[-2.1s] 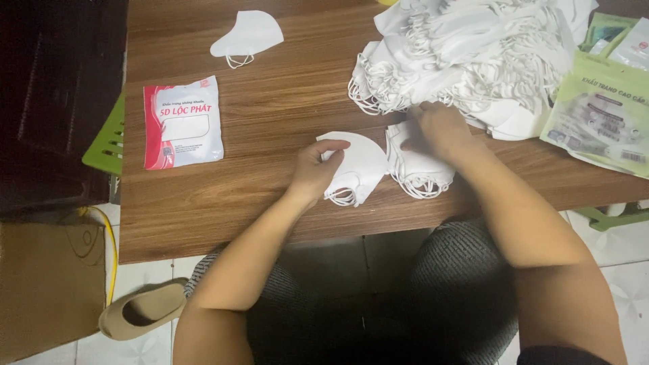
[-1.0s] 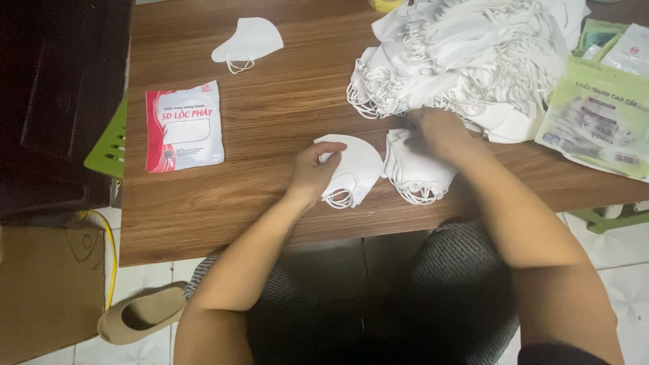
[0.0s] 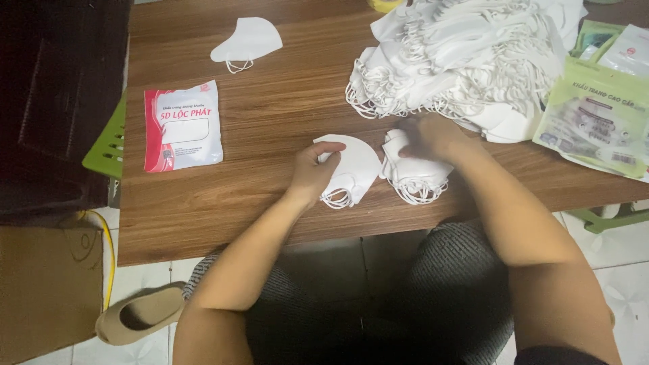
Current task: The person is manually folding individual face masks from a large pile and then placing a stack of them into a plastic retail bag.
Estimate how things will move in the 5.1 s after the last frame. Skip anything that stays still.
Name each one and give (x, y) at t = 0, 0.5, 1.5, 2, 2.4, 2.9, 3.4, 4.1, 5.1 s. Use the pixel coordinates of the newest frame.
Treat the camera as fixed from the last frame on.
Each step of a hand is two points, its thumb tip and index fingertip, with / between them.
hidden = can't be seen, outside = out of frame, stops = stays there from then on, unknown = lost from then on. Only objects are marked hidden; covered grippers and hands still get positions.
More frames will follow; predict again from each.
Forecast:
white face mask: (418, 162) (417, 162) (417, 161) (415, 159) (370, 177) (355, 168) hidden hidden hidden
white face mask: hidden hidden hidden hidden (432, 152) (420, 164) (416, 165) (382, 177) (360, 167)
left hand: (339, 156)/(345, 148) (340, 156)/(346, 149) (337, 156)/(344, 149) (343, 155)/(344, 150) (352, 156)/(355, 157) (334, 145)/(337, 148) (327, 141)/(329, 145) (342, 147)/(347, 150) (338, 148)/(342, 151)
right hand: (403, 153)/(399, 128) (403, 154)/(404, 133) (410, 147)/(410, 135) (405, 141)/(408, 133) (360, 158)/(364, 151) (402, 157)/(404, 134) (408, 158)/(404, 150) (369, 159)/(370, 156) (402, 141)/(400, 124)

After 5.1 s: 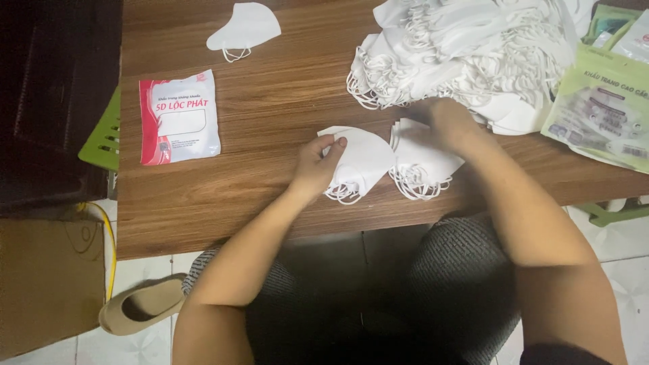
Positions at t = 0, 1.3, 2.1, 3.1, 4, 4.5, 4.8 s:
stack of folded white masks: (357, 162) (340, 152) (356, 168) (351, 161) (352, 164) stops
white face mask: (426, 152) (412, 158) (368, 170) (356, 160) hidden hidden hidden
white face mask: hidden hidden hidden (425, 154) (386, 179) (379, 175) (377, 177)
left hand: (340, 139)/(344, 142) (329, 130)/(329, 132) (346, 143)/(350, 146) (335, 137)/(339, 140) (347, 145)/(351, 145) (349, 143)/(354, 145) (356, 148)/(356, 148)
right hand: (406, 132)/(405, 114) (398, 132)/(397, 123) (367, 145)/(366, 142) (421, 134)/(417, 121) (370, 162)/(365, 151) (365, 152)/(366, 143) (363, 146)/(367, 140)

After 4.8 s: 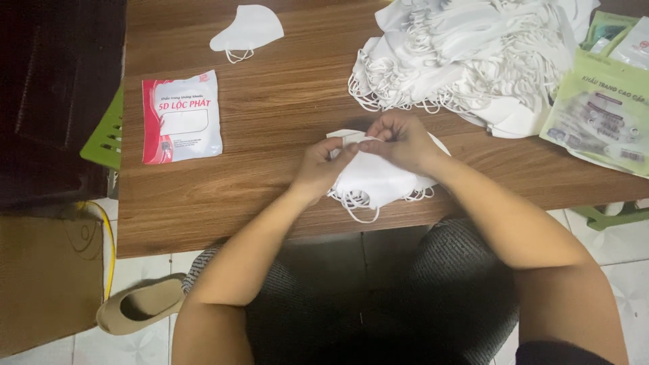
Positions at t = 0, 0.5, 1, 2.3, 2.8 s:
stack of folded white masks: (355, 168) (349, 152) (354, 157) (351, 156) (351, 165)
white face mask: (377, 176) (352, 151) hidden hidden hidden
white face mask: hidden (420, 162) (420, 156) (426, 146) (387, 168)
left hand: (357, 147)/(356, 148) (333, 130)/(334, 131) (336, 134)/(336, 136) (335, 134)/(337, 136) (351, 142)/(350, 144)
right hand: (363, 146)/(368, 140) (403, 153)/(407, 123) (405, 151)/(405, 122) (421, 121)/(416, 108) (375, 148)/(378, 144)

